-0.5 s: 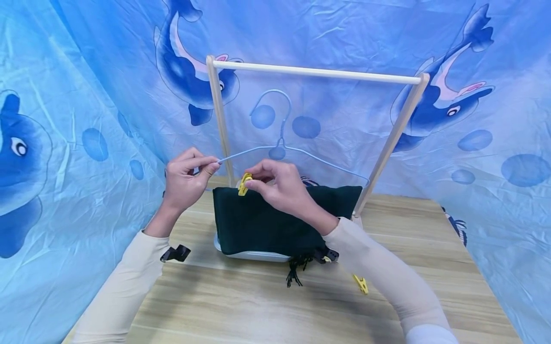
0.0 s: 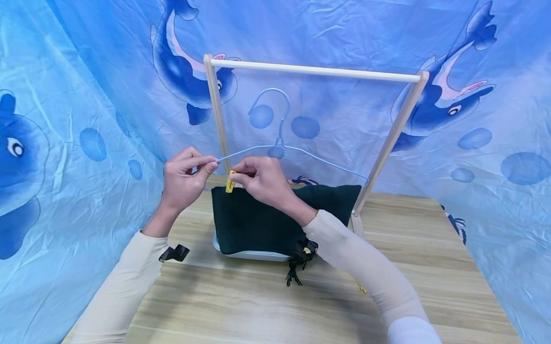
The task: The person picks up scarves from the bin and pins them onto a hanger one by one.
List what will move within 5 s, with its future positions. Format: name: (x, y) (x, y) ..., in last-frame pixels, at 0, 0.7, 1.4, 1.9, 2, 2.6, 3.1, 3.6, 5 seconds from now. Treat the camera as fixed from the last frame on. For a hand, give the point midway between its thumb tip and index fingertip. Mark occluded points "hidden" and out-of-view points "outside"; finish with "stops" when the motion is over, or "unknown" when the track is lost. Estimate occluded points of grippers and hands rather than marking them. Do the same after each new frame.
yellow clothespin: (231, 182) (228, 185) (229, 184) (227, 182) (226, 181) (226, 181) (224, 180) (221, 183) (219, 182)
right hand: (223, 175) (219, 179) (218, 179) (231, 177) (239, 177) (296, 188) (340, 216) (354, 247) (350, 278)

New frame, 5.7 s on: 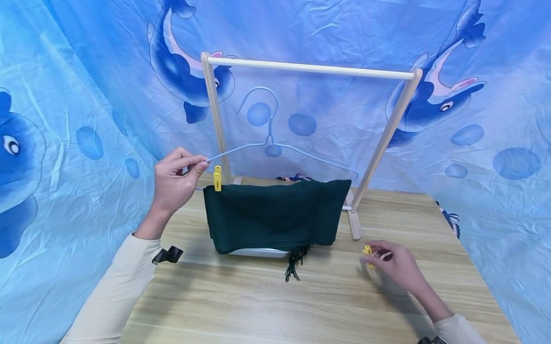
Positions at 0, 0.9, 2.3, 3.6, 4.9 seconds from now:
yellow clothespin: (368, 254) (375, 204) (342, 185) (343, 186) (347, 188)
right hand: (362, 253) (379, 209) (343, 185) (332, 160) (316, 165)

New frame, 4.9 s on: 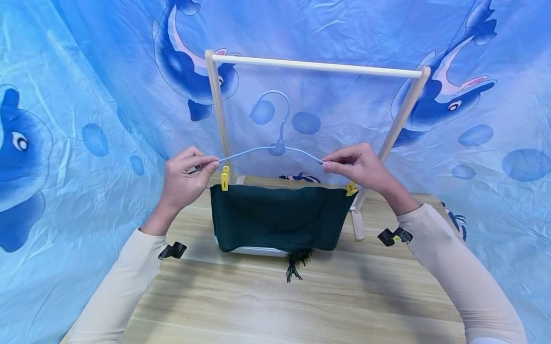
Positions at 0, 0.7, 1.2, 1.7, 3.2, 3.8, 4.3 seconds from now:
light blue wire hanger: (281, 146) (285, 143) (307, 130) (338, 118) (377, 93) (368, 102) (362, 111)
dark green fringed scarf: (280, 219) (286, 219) (300, 212) (324, 207) (361, 183) (355, 181) (350, 185)
yellow clothespin: (225, 178) (229, 177) (244, 162) (268, 148) (317, 119) (316, 121) (314, 129)
yellow clothespin: (351, 189) (358, 189) (380, 187) (410, 189) (438, 171) (420, 172) (412, 179)
left hand: (212, 163) (215, 160) (201, 144) (213, 143) (221, 140) stops
right hand: (320, 165) (327, 161) (350, 153) (382, 147) (416, 120) (400, 126) (392, 136)

